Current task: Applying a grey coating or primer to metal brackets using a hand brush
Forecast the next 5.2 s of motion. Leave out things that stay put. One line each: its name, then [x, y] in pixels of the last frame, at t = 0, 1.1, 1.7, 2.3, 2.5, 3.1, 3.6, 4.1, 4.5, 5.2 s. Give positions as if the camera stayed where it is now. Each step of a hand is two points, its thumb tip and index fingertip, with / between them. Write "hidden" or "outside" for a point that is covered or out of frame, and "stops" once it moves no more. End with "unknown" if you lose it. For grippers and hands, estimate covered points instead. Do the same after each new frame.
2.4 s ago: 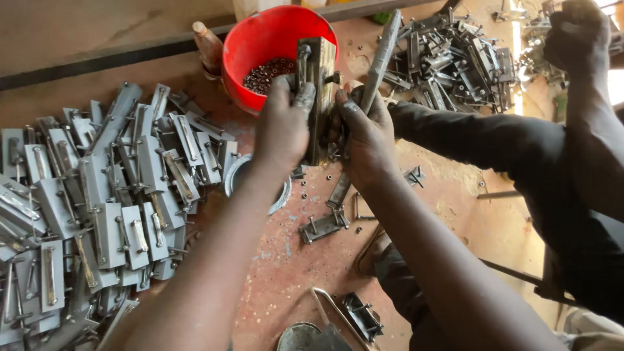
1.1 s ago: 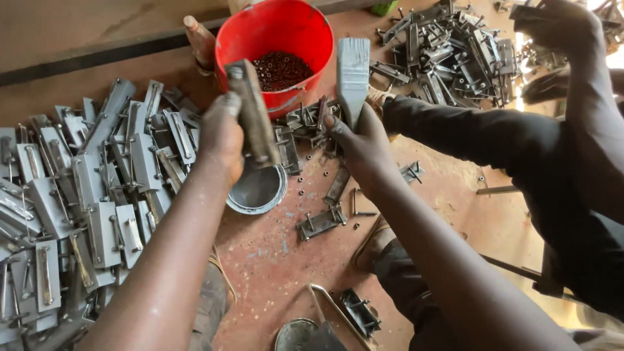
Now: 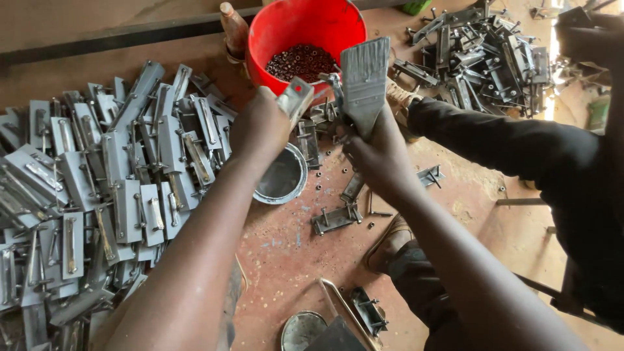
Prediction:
metal angle bracket: [293, 101] [278, 102] [328, 120] [268, 88] [218, 91] [159, 62] [183, 68] [197, 93] [241, 125] [245, 122]
grey-coated paintbrush: [365, 100] [311, 159] [388, 90] [349, 91] [295, 138] [271, 170] [274, 162] [297, 147] [305, 113] [294, 102]
square steel U-bolt: [334, 94] [265, 238] stops
square steel U-bolt: [338, 105] [244, 267] stops
left hand: [282, 107]/[278, 106] [265, 74]/[270, 92] [323, 107]/[323, 112] [235, 84]/[248, 82] [173, 111]/[187, 97] [118, 76]/[135, 64] [161, 87]/[166, 68] [169, 106]/[176, 95] [200, 139]/[207, 128] [207, 141]/[212, 132]
right hand: [335, 136]/[347, 112] [319, 179]/[314, 178] [369, 97]/[368, 99] [332, 107]/[342, 90] [309, 152]/[305, 156] [266, 168]/[271, 165] [279, 162]/[277, 155] [320, 120]/[319, 124] [320, 102]/[321, 103] [293, 96]/[304, 98]

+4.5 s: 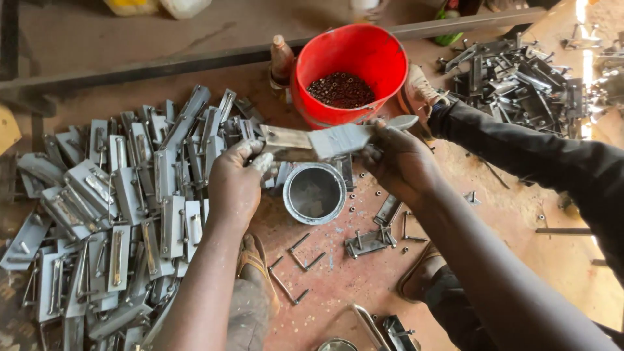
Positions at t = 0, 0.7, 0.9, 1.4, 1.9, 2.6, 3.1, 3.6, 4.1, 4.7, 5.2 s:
metal angle bracket: [304, 145] [311, 142] [309, 146] [283, 133] [303, 136] [298, 154] [282, 153] [281, 145] [281, 139] [268, 135] [269, 135]
grey-coated paintbrush: [361, 136] [355, 125] [351, 122] [388, 122] [354, 118] [338, 123] [329, 127] [377, 116] [353, 118] [365, 112] [361, 114]
left hand: [267, 157]/[273, 147] [275, 160]/[280, 151] [272, 158]/[279, 151] [239, 151]/[241, 138] [270, 154]/[271, 145] [261, 149]/[262, 151] [269, 147]/[267, 146] [237, 147]/[238, 144] [247, 139]/[250, 139] [227, 136]/[226, 134] [232, 139]/[232, 135]
right hand: [377, 125]/[376, 127] [356, 119]/[363, 121] [366, 113]/[371, 115] [396, 111]/[401, 111] [358, 112]/[362, 110] [348, 110]/[352, 112] [334, 114]/[341, 113] [383, 102]/[389, 102] [362, 104]/[367, 102] [374, 98]/[380, 98] [371, 100]/[378, 100]

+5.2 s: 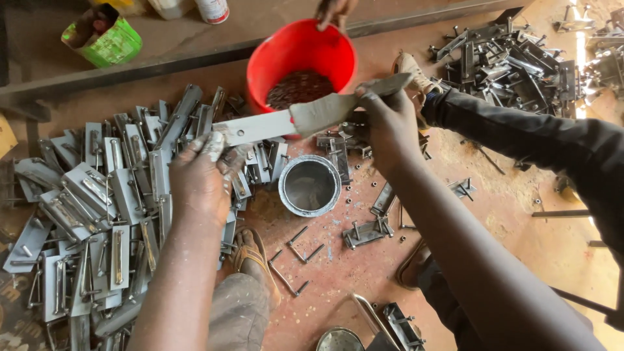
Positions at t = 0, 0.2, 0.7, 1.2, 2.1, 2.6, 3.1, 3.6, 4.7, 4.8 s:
metal angle bracket: [257, 128] [263, 132] [329, 164] [281, 137] [243, 143] [281, 152] [271, 147] [260, 138] [311, 166] [305, 155]
grey-coated paintbrush: [348, 103] [380, 96] [341, 95] [389, 110] [373, 112] [305, 128] [363, 105] [368, 110] [326, 114] [328, 124]
left hand: [220, 133]/[221, 130] [225, 139]/[227, 131] [294, 164]/[301, 159] [239, 133]/[246, 130] [206, 148]/[205, 137] [240, 141]/[245, 136] [228, 139]/[233, 138] [214, 138]/[220, 136] [269, 151]/[279, 153] [257, 146]/[262, 144]
right hand: [357, 89]/[364, 89] [382, 81]/[390, 81] [348, 80]/[349, 82] [394, 95]/[398, 96] [373, 95]/[378, 97] [310, 123]/[308, 117] [363, 100]/[364, 91] [367, 107]/[365, 97] [329, 112]/[326, 103] [334, 119]/[331, 113]

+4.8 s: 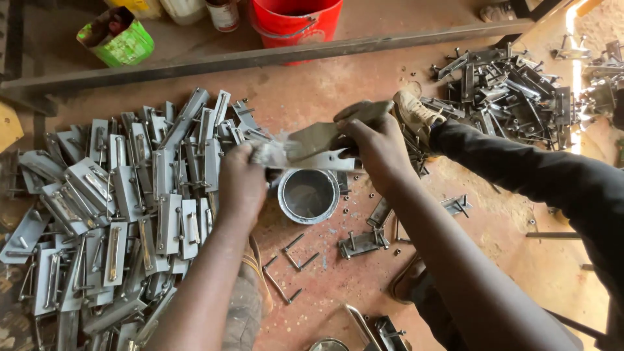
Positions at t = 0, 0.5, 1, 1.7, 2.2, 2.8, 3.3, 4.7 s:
metal angle bracket: [310, 160] [280, 146] [301, 148] [290, 149] [285, 152] [278, 145] [289, 147] [285, 147]
grey-coated paintbrush: [334, 131] [370, 116] [333, 136] [327, 135] [368, 133] [364, 132] [357, 132] [387, 112]
left hand: [264, 148]/[268, 147] [252, 144]/[258, 149] [275, 152]/[279, 152] [265, 145]/[270, 143] [244, 136]/[246, 132] [235, 131]/[236, 126] [253, 139]/[254, 136] [249, 146]/[255, 137]
right hand: [340, 126]/[337, 120] [375, 104]/[376, 105] [345, 119]/[347, 120] [335, 121]/[336, 122] [373, 122]/[379, 126] [366, 121]/[365, 122] [362, 127]/[361, 122] [387, 103]/[389, 99]

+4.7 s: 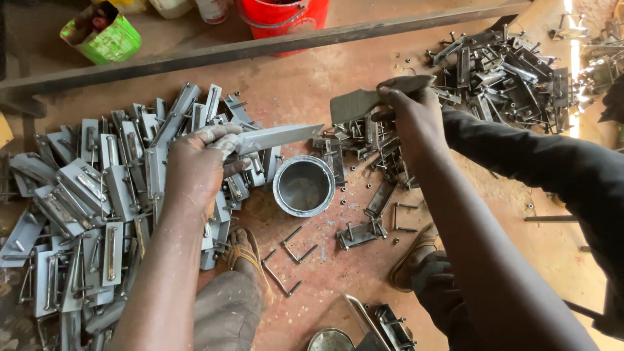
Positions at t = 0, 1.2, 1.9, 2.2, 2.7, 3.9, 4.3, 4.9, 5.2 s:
metal angle bracket: [275, 138] [271, 167] [282, 157] [243, 133] [278, 136] [278, 127] [286, 138] [307, 148] [303, 154]
grey-coated paintbrush: [378, 98] [322, 124] [306, 126] [343, 138] [356, 168] [316, 239] [411, 169] [389, 160] [374, 167]
square steel U-bolt: [293, 251] [293, 251] [293, 251] [293, 251] [293, 251] [302, 249] [356, 180] [362, 136] [325, 156]
left hand: [237, 139]/[243, 130] [241, 153]/[248, 146] [243, 146]/[246, 135] [192, 135]/[193, 123] [236, 126]/[240, 119] [246, 112]/[251, 105] [246, 126]/[250, 118] [268, 131]/[272, 126] [273, 133]/[276, 131]
right hand: [378, 89]/[380, 84] [332, 117]/[328, 119] [311, 116]/[312, 114] [345, 129]/[347, 128] [348, 179]/[354, 183] [316, 251]/[317, 241] [386, 150]/[383, 154] [359, 135]/[360, 141] [342, 152]/[343, 155]

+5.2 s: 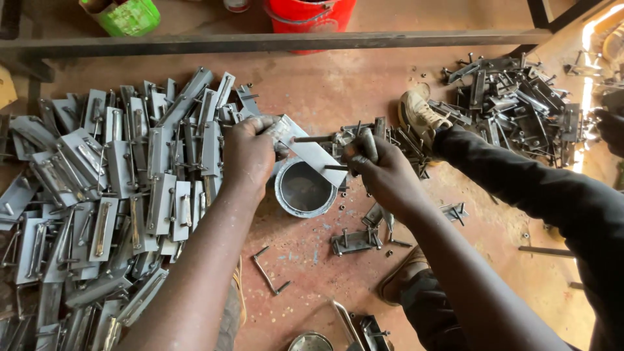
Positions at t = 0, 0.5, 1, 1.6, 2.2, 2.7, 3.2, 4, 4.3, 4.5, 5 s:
metal angle bracket: [308, 151] [322, 164] [332, 205] [325, 184] [342, 136] [331, 140] [282, 169] [301, 174] [302, 172] [299, 149] [313, 113]
grey-coated paintbrush: [377, 174] [365, 155] [389, 172] [380, 196] [364, 190] [362, 192] [353, 166] [354, 165] [362, 158] [410, 122] [430, 106]
square steel U-bolt: [336, 151] [347, 162] [361, 169] [356, 172] [377, 143] [363, 160] hidden hidden hidden [297, 179] [357, 117]
left hand: [280, 126]/[284, 124] [301, 136]/[305, 133] [327, 164]/[334, 156] [298, 159]/[294, 137] [342, 140]/[339, 170] [340, 148]/[332, 177] [280, 179]/[257, 180] [299, 177]/[269, 184] [302, 181]/[269, 181] [303, 155]/[295, 174] [325, 142]/[318, 126]
right hand: [347, 154]/[348, 157] [337, 162]/[352, 156] [355, 161]/[343, 147] [345, 170]/[344, 177] [348, 153]/[345, 150] [337, 169]/[333, 168] [347, 159]/[351, 161] [352, 166]/[348, 159] [357, 160]/[359, 158] [409, 107]/[413, 117] [451, 94]/[436, 112]

